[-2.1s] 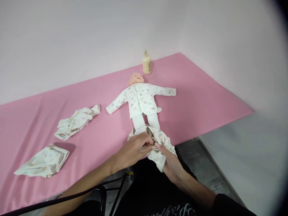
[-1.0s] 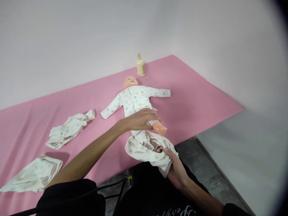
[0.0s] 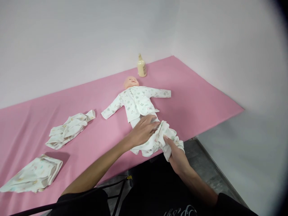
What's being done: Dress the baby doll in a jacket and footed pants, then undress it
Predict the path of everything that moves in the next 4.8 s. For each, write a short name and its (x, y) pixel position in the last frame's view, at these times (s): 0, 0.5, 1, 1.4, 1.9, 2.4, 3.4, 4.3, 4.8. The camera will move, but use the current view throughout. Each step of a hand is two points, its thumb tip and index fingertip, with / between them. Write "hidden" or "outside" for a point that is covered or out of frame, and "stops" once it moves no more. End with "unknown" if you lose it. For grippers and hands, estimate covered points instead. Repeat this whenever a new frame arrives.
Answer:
white patterned baby pants: (160, 139) (157, 138) (154, 137) (155, 139) (153, 138) (151, 134) (152, 138) (148, 134) (148, 135)
left hand: (154, 129)/(160, 126) (166, 142)/(159, 126) (148, 123)/(149, 122) (161, 137)/(158, 122) (155, 126)/(149, 126) unknown
right hand: (164, 136)/(164, 130) (167, 131)/(159, 128) (172, 129)/(160, 126) (170, 129)/(159, 126) (172, 129)/(159, 127) (166, 139)/(161, 130) (163, 134)/(158, 129) (162, 149)/(159, 148) (159, 147)/(158, 141)

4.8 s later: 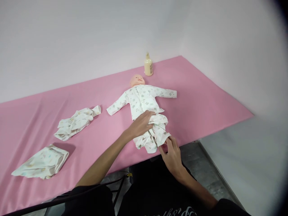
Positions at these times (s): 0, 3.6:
white patterned baby jacket: (143, 99) (135, 98)
left hand: (152, 125)/(156, 116) (129, 92)/(133, 91)
right hand: (162, 146)/(162, 140) (134, 97)/(136, 99)

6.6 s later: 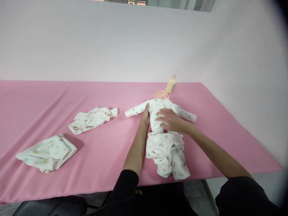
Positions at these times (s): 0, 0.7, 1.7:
white patterned baby pants: (166, 152) (166, 152) (166, 145)
right hand: (163, 124)/(156, 122) (154, 107)/(153, 105) (163, 120)/(165, 123)

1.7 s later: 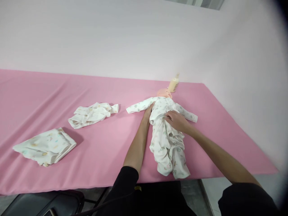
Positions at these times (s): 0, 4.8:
white patterned baby pants: (167, 144) (162, 142)
right hand: (165, 118)/(167, 121) (178, 118)/(177, 117)

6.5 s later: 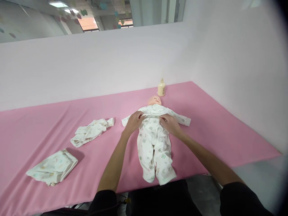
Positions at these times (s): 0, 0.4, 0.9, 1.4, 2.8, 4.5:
left hand: (144, 115)/(143, 118) (142, 113)/(142, 115) (140, 117)/(140, 116) (136, 124)/(137, 127) (144, 127)/(145, 129) (165, 124)/(167, 126)
right hand: (161, 116)/(161, 120) (153, 114)/(152, 117) (146, 118)/(146, 119) (151, 112)/(148, 113) (149, 123)/(151, 125) (159, 122)/(159, 126)

